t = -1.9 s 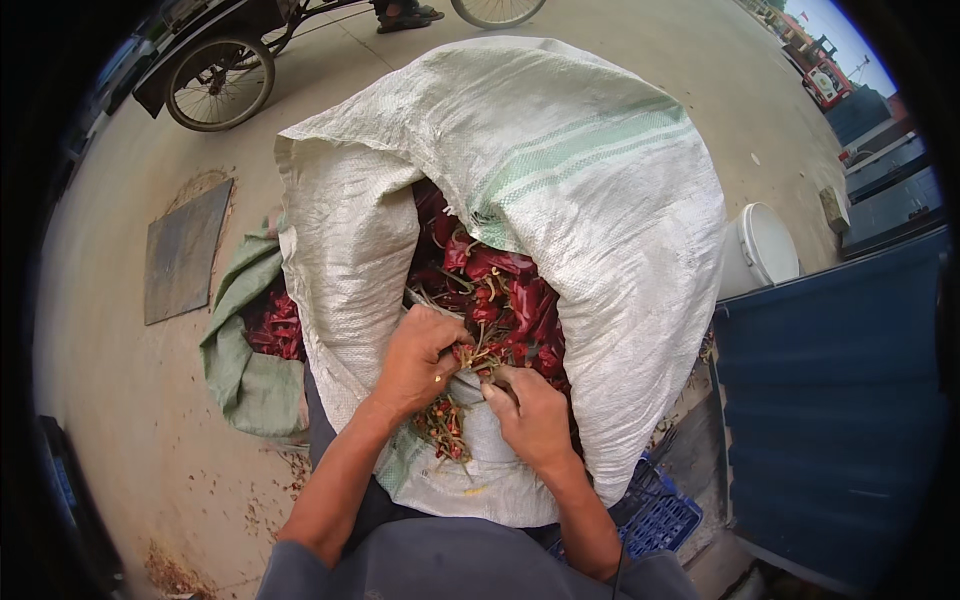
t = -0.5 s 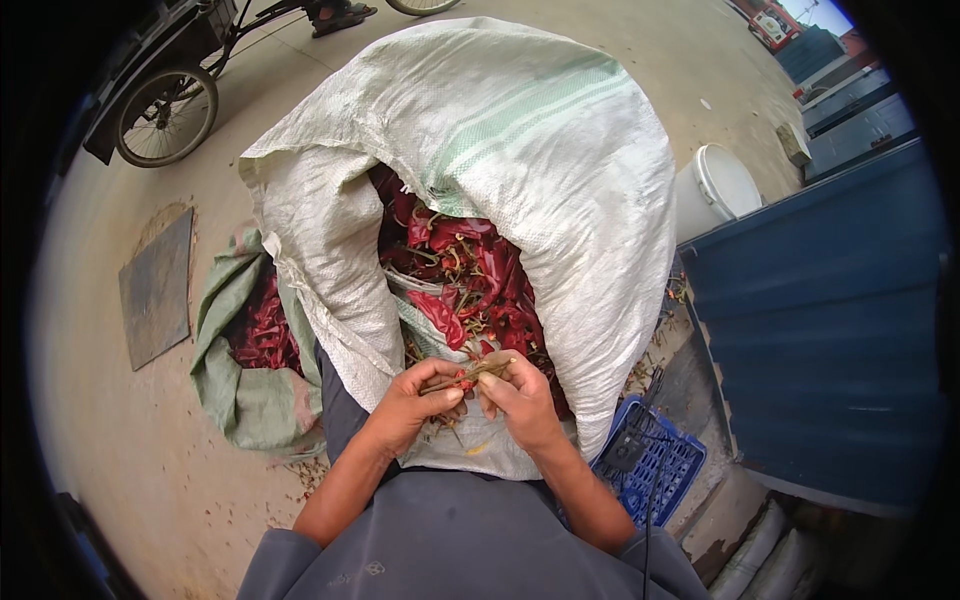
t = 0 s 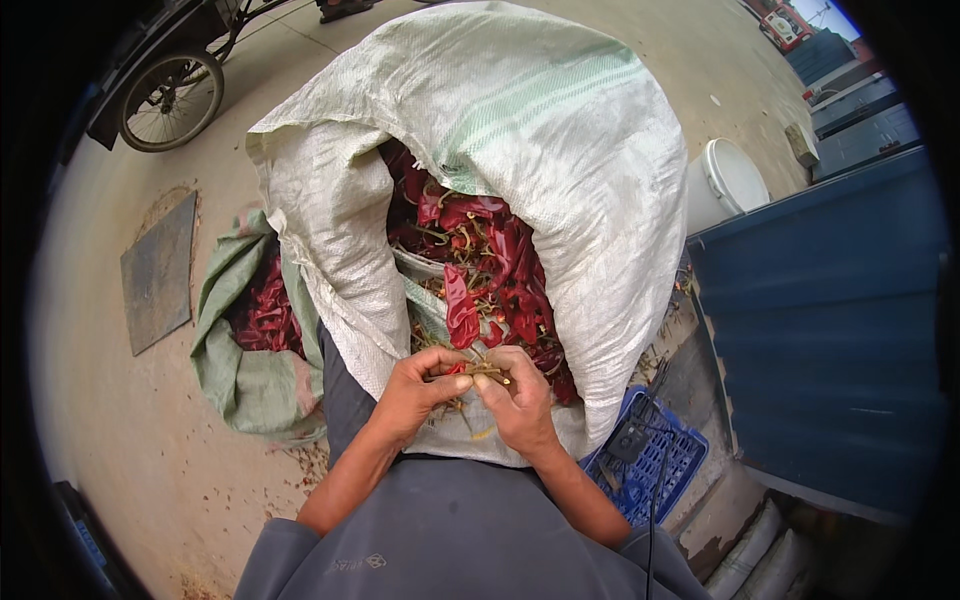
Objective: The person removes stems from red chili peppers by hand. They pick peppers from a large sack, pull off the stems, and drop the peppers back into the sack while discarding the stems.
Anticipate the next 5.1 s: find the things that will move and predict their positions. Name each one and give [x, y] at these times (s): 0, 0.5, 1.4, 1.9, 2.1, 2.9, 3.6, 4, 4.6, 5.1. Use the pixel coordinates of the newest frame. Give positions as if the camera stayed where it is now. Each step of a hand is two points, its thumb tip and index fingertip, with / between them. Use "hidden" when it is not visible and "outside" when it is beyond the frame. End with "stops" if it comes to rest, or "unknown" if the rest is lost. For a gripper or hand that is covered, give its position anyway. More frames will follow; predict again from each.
handful of red chili peppers: [456, 371] [454, 390] [444, 400] [450, 406] [453, 409] [464, 421] [458, 419] [457, 415] [456, 409] [457, 425]
wrinkled red chili pepper: [461, 310] [461, 310] [430, 384] [435, 372] [440, 386] [440, 386] [440, 386] [462, 389] [456, 409] [457, 425]
bunch of chili stems: [487, 371] [484, 390] [475, 387] [477, 384] [483, 390] [495, 396] [571, 372] [555, 378] [486, 395] [520, 372]
left hand: [467, 381]/[468, 364] [460, 401]/[457, 382] [452, 401]/[450, 399] [450, 403]/[450, 394] [455, 411]/[458, 400] [468, 424]/[473, 427] [451, 419]/[460, 420] [462, 399]/[461, 379] [471, 425]/[470, 408] [469, 422]/[467, 417]
right hand: [482, 375]/[486, 366] [504, 375]/[510, 359] [502, 387]/[514, 374] [458, 411]/[475, 404] [463, 408]/[478, 406] [485, 409]/[481, 422] [563, 374]/[549, 394] [546, 390]/[539, 365] [469, 413]/[484, 415] [527, 380]/[516, 395]

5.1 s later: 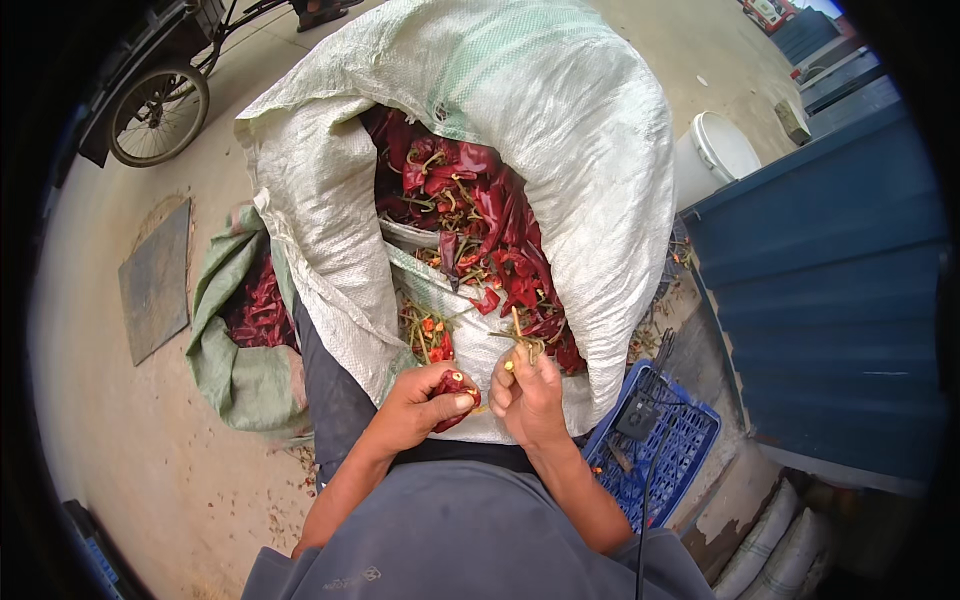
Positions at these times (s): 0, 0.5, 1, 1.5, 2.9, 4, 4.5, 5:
handful of red chili peppers: [453, 399] [440, 242] [442, 339] [448, 374] [446, 341] [441, 354] [454, 397] [458, 352]
bunch of chili stems: [518, 339] [477, 376] [490, 357] hidden hidden hidden hidden [547, 413]
left hand: [466, 394]/[464, 391] [447, 256]/[431, 242] [456, 349]/[459, 321] [475, 381]/[471, 365] [468, 344]/[462, 337] [464, 360]/[465, 342] [470, 403]/[476, 377] [481, 354]/[473, 339]
right hand: [525, 346]/[515, 364] [485, 389]/[475, 337] [478, 357]/[475, 352] [499, 349]/[497, 359] [501, 311]/[525, 319] [457, 389]/[474, 384] [468, 385]/[488, 395] [548, 369]/[532, 388]

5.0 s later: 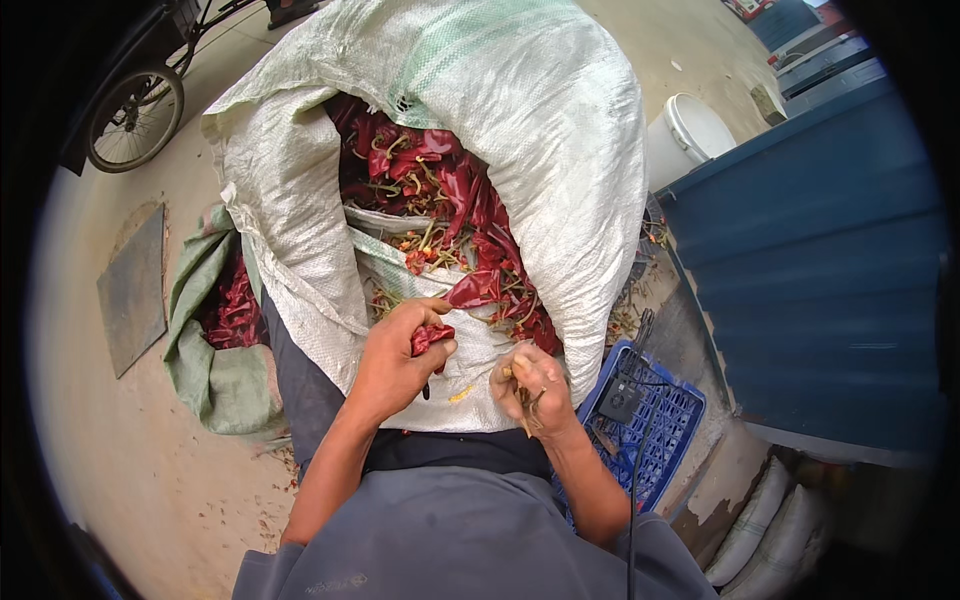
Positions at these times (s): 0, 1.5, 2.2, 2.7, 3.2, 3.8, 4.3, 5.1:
handful of red chili peppers: [429, 339] [403, 350] [416, 369] [395, 369] [377, 358] [408, 366] [418, 379] hidden
bunch of chili stems: [523, 397] hidden hidden [501, 322] [478, 336] [454, 351] [478, 367] hidden
broad red chili pepper: [473, 289] [437, 341] [414, 369] hidden hidden hidden hidden hidden
left hand: [452, 341]/[444, 326] [428, 352]/[425, 342] [445, 377]/[446, 361] [414, 367]/[416, 347] [404, 355]/[400, 338] [427, 369]/[421, 345] [441, 388]/[439, 372] [201, 326]/[175, 319]
right hand: [522, 353]/[507, 373] [436, 380]/[447, 376] [439, 354]/[461, 361] [497, 285]/[492, 297] [442, 321]/[451, 304] [429, 355]/[453, 358] [478, 321]/[480, 353] [615, 266]/[627, 249]

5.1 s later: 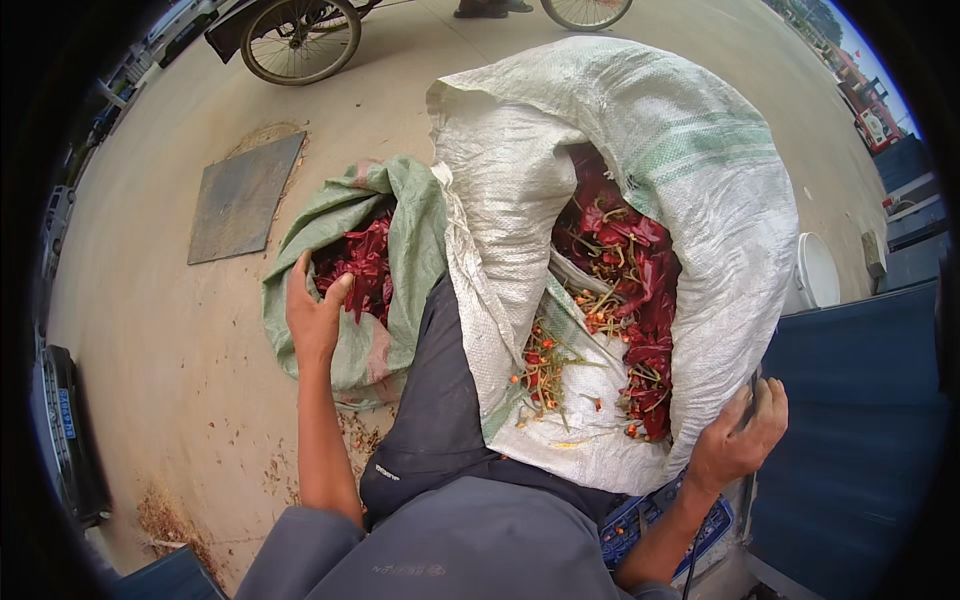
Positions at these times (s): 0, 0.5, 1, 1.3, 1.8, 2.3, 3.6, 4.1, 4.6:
handful of red chili peppers: hidden hidden hidden hidden [613, 340] [598, 375] hidden [605, 381] [574, 405]
left hand: [342, 276]/[311, 254] [573, 255]/[571, 226] [541, 261]/[555, 228] [547, 285]/[563, 265] [594, 360]/[622, 343] [582, 384]/[607, 364] [603, 372]/[627, 356] [613, 395]/[612, 374] [582, 429]/[584, 408]
right hand: [745, 391]/[759, 382] [555, 379]/[555, 368] [558, 367]/[562, 360] [558, 369]/[560, 360] [556, 391]/[559, 384] [605, 388]/[609, 400] [666, 422]/[661, 421] [641, 406]/[628, 405] [593, 413]/[605, 415]

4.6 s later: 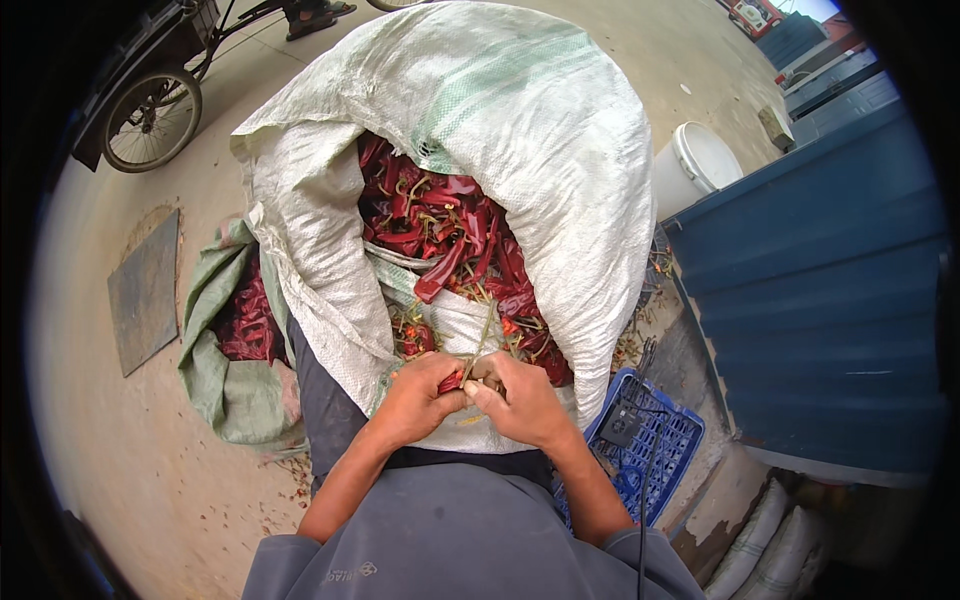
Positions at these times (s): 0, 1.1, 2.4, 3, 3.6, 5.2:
handful of red chili peppers: [451, 381] [416, 369] [452, 382] [410, 373] [383, 372] [400, 338]
long chili stem: hidden hidden hidden [413, 308] [383, 307] [426, 280]
left hand: [472, 401]/[466, 380] [442, 372]/[435, 361] [448, 387]/[452, 375] [419, 372]/[411, 339] [394, 361]/[386, 342] [412, 340]/[395, 309]
right hand: [467, 383]/[487, 380] [518, 352]/[494, 365] [460, 391]/[459, 365] [439, 420]/[427, 394] [446, 596]/outside [443, 485]/[450, 483]

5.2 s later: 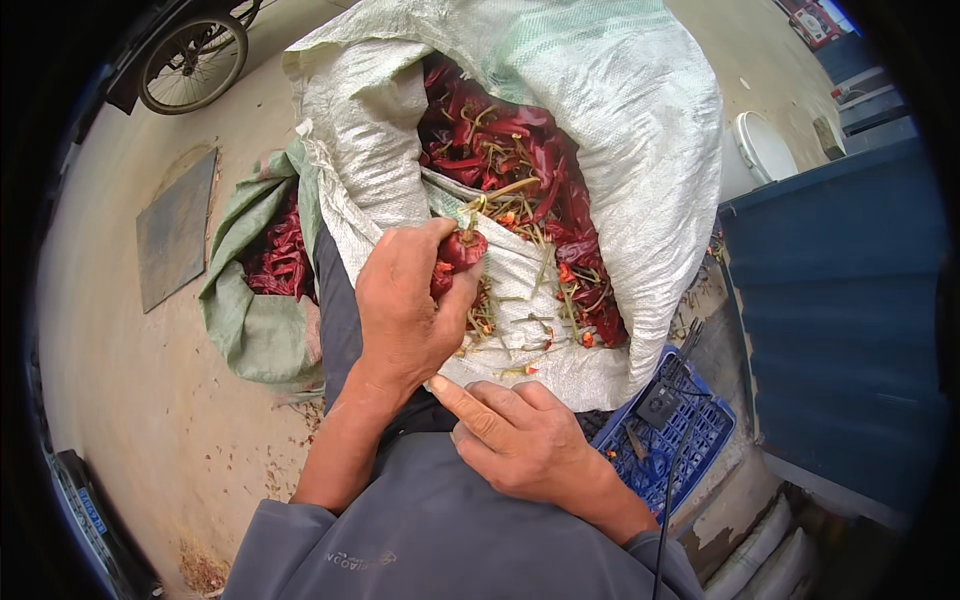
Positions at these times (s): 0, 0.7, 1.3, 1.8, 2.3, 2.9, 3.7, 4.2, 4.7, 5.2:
handful of red chili peppers: [456, 258] [420, 298] [440, 348] [441, 348] [444, 338] [480, 367] [479, 386] [478, 408] [475, 371] [475, 274]
long chili stem: [495, 196] [466, 247] [510, 290] [506, 292] [500, 287] [515, 347] [499, 364] [561, 345] hidden hidden
left hand: [468, 264]/[455, 222] [443, 305]/[433, 263] [478, 346]/[474, 291] [472, 357]/[478, 295] [471, 341]/[470, 292] [489, 377]/[501, 338] [484, 386]/[482, 375] [504, 408]/[501, 407] [506, 376]/[507, 366] [514, 261]/[508, 249]
right hand: [477, 439]/[485, 437] [484, 408]/[486, 408] [485, 381]/[482, 361] [479, 377]/[480, 359] [484, 381]/[501, 372] [498, 358]/[514, 361] [496, 383]/[520, 382] [559, 348]/[551, 382] [535, 192]/[556, 177] [548, 268]/[552, 248]

